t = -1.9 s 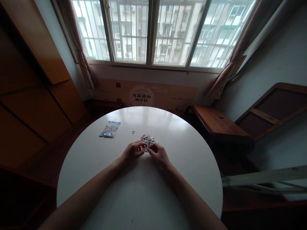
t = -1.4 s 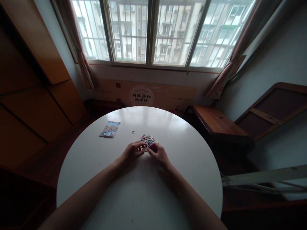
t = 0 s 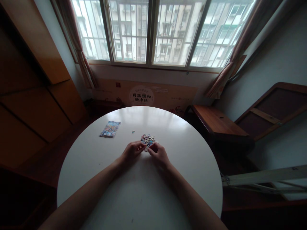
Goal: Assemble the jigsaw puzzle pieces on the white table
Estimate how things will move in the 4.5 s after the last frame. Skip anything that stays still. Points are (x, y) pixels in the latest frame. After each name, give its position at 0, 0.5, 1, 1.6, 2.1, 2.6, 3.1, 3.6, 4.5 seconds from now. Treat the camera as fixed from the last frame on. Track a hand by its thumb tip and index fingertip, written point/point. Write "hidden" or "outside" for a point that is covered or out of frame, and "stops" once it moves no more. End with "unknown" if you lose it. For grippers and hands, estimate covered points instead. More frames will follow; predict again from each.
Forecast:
small jigsaw puzzle piece: (146, 148) (146, 148) (146, 148) (146, 148) (146, 148) (146, 148) (146, 148) (131, 135) (130, 134)
left hand: (145, 148)/(146, 148) (145, 148)/(146, 149) (145, 148)/(146, 149) (146, 148)/(146, 149) (145, 148)/(146, 149) (145, 148)/(146, 149) (146, 149)/(146, 149) (129, 137)/(130, 136) (136, 141)/(131, 134)

